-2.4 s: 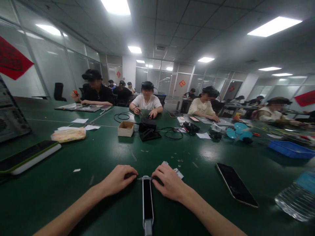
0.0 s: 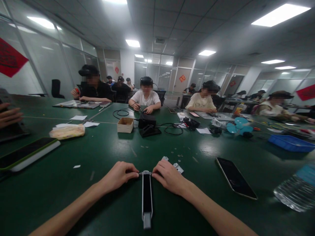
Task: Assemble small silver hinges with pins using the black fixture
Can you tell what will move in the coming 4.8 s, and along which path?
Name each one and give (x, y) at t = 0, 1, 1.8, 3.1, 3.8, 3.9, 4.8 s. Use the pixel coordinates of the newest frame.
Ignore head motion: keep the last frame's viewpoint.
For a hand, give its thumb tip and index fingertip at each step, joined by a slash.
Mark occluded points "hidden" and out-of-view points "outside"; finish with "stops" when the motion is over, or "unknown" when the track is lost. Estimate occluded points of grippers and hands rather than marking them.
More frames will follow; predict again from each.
left hand: (139, 175)/(139, 177) (141, 173)/(138, 179) (142, 178)/(141, 178) (139, 178)/(141, 177) (139, 179)/(141, 177) (139, 179)/(141, 177) (144, 178)/(145, 175)
right hand: (153, 176)/(154, 175) (153, 175)/(154, 176) (153, 178)/(155, 178) (176, 154)/(173, 152) (176, 157)/(177, 158) (177, 157)/(177, 159) (150, 175)/(150, 175)

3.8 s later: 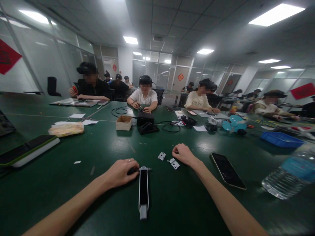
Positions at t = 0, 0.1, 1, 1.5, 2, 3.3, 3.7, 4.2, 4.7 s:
right hand: (173, 152)/(174, 154) (173, 153)/(174, 154) (148, 169)/(148, 169) (146, 171)/(147, 170) (150, 168)/(149, 167) (152, 171)/(151, 172) (163, 156)/(162, 155) (166, 153)/(164, 154) (170, 151)/(168, 151)

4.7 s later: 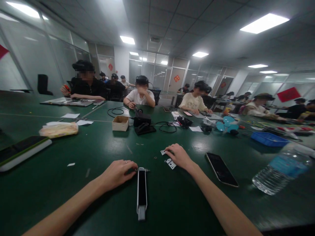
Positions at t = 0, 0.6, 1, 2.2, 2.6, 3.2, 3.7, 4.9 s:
small silver hinge: (171, 163) (178, 146) (183, 147) hidden hidden (182, 153) stops
left hand: (133, 173)/(137, 170) (133, 172)/(137, 170) (133, 172)/(138, 170) (132, 173)/(137, 171) (132, 173)/(137, 171) (138, 171)/(139, 172) (140, 172)/(140, 174) (131, 173)/(132, 173)
right hand: (167, 152)/(165, 152) (179, 145)/(179, 146) (180, 149)/(182, 150) (172, 153)/(172, 155) (170, 150)/(170, 152) (143, 175)/(141, 178) (144, 174)/(141, 176) (151, 171)/(151, 172)

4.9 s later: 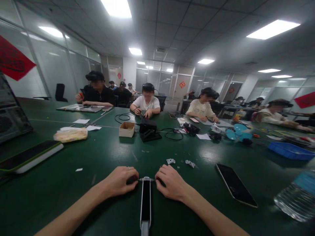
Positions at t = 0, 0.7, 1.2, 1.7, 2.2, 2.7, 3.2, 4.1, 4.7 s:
small silver hinge: (171, 161) (171, 161) (170, 161) (170, 161) (180, 153) (155, 167) (146, 181) (133, 175) (134, 177)
left hand: (136, 182)/(138, 182) (138, 181)/(140, 182) (138, 181)/(140, 181) (138, 182)/(140, 181) (138, 181)/(141, 181) (140, 183)/(143, 177) (144, 174)/(149, 170) (137, 166)/(136, 167) (138, 169)/(136, 171)
right hand: (157, 181)/(157, 182) (155, 182)/(155, 181) (167, 167)/(165, 165) (174, 161)/(172, 161) (184, 155)/(182, 155) (162, 170)/(158, 168) (154, 183)/(149, 183) (155, 180)/(156, 180) (155, 181)/(154, 180)

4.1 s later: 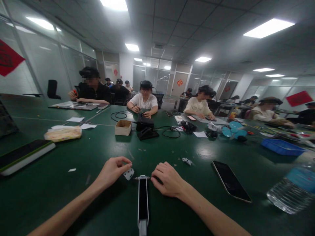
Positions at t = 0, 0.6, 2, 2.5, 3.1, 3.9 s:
small silver hinge: (129, 174) (130, 176) (132, 176) (135, 177) (134, 180) (132, 179)
left hand: (133, 165)/(132, 165) (134, 167)/(132, 169) (135, 171)/(134, 172) (137, 173)/(134, 174) (135, 177)/(134, 178) (133, 181)/(134, 180)
right hand: (152, 179)/(153, 178) (151, 179)/(150, 178) (153, 180)/(152, 180) (152, 181)/(153, 179) (152, 180)/(152, 179) (165, 163)/(165, 160)

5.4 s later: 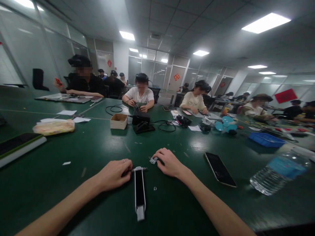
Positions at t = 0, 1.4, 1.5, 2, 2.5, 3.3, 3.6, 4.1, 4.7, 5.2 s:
small silver hinge: (154, 160) (152, 158) (150, 161) (150, 169) stops
right hand: (158, 161)/(153, 159) (155, 164)/(154, 164) (153, 167)/(150, 165) (147, 170)/(144, 166) (145, 174)/(144, 168) (144, 173)/(144, 166) (165, 151)/(163, 149) (176, 149)/(174, 150) (175, 151)/(174, 153) (152, 164)/(149, 164)

